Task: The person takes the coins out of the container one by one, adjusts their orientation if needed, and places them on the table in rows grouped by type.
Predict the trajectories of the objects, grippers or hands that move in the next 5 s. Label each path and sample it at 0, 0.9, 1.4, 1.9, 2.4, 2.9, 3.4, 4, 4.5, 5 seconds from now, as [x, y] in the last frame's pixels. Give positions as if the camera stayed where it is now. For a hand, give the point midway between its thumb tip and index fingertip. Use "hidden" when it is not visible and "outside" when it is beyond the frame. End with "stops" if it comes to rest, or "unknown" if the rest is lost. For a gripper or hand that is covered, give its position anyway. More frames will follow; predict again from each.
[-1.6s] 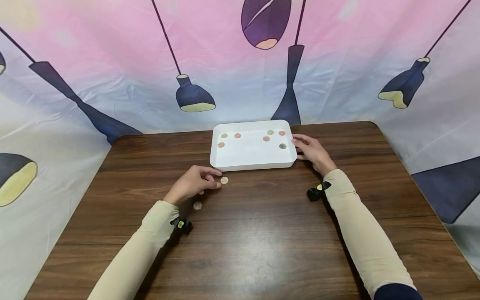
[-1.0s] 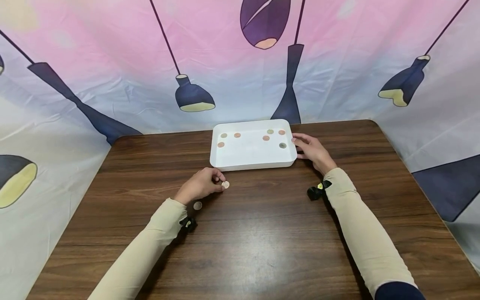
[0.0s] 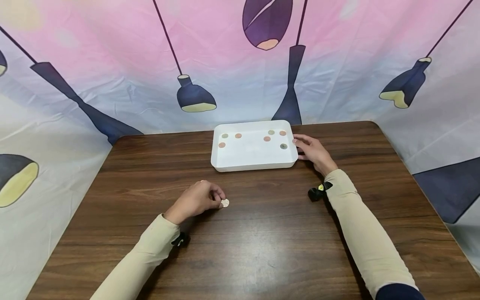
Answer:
copper coin: [239, 135] [239, 135] [239, 135] [248, 143] [250, 148] [251, 146] [250, 146] [236, 148] [222, 166] [222, 180]
left hand: [216, 204] [225, 140] [232, 138] [242, 144] [245, 147] [244, 145] [244, 147] [231, 148] [217, 168] [216, 183]

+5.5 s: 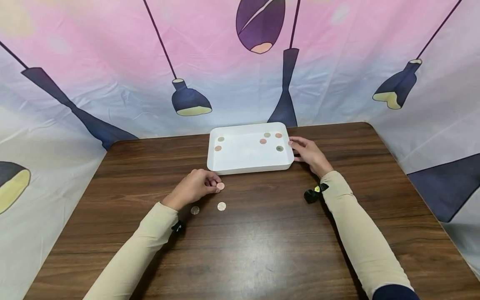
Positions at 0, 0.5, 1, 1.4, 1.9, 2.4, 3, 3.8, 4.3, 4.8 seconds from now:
silver coin: [221, 139] [221, 139] [221, 139] [221, 139] [231, 143] [241, 146] [245, 147] [244, 145] [242, 147] [240, 148]
left hand: [213, 188] [214, 188] [212, 153] [219, 138] [217, 146] [230, 147] [239, 146] stops

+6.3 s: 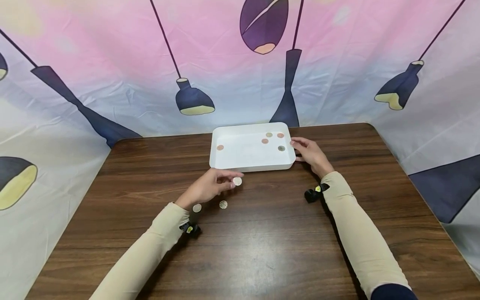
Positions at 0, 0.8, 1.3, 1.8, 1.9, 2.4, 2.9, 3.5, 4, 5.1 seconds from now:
silver coin: [237, 181] [246, 202] stops
silver coin: [269, 134] [269, 134] [269, 134] [269, 134] [269, 134] [269, 134] [270, 134] [249, 142] [248, 147] [251, 147]
left hand: [232, 181] [242, 202] [242, 204] [247, 178] [248, 165] [252, 140] [259, 136] [240, 143] [240, 145] [243, 149]

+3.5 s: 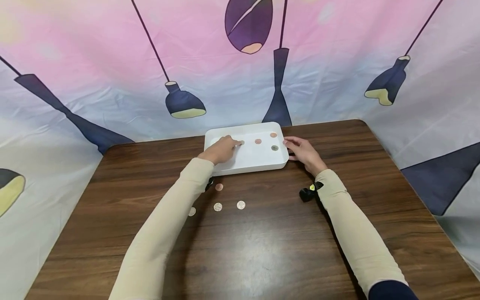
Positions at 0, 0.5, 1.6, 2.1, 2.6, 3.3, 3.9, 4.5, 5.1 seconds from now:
silver coin: [241, 142] [241, 148] [244, 148] [243, 151] [241, 148] [243, 165] [251, 184] [260, 197] [263, 201]
left hand: [233, 144] [232, 146] [236, 150] [237, 152] [236, 148] [237, 165] [246, 187] [256, 200] [258, 204]

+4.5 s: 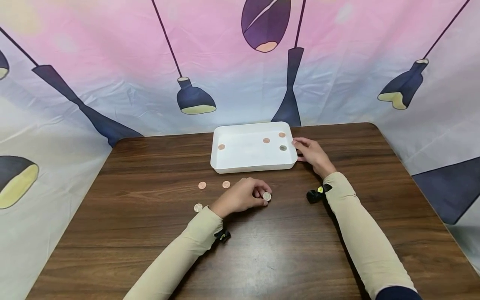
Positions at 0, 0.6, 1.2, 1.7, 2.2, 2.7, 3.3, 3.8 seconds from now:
copper coin: [221, 147] [221, 147] [221, 147] [225, 147] [228, 147] [231, 148] [247, 146] [248, 145]
left hand: [264, 199] [266, 203] [264, 196] [235, 155] [225, 152] [227, 152] [239, 145] [243, 143]

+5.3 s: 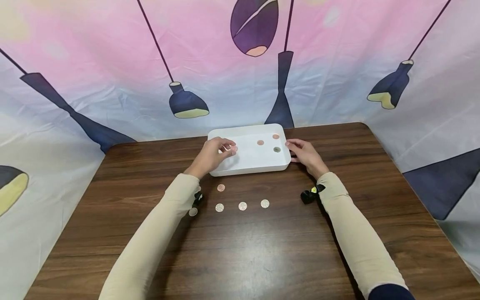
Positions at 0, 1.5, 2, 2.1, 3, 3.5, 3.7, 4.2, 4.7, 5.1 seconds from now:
copper coin: [234, 148] [241, 183] [243, 185] stops
dark silver coin: [277, 149] [277, 149] [277, 149] [277, 149] [277, 149] [277, 150] [270, 152] [244, 150] stops
left hand: [230, 150] [237, 187] [239, 186] [240, 186] [260, 151] [265, 151] [259, 152] [235, 150] [240, 147] [238, 148]

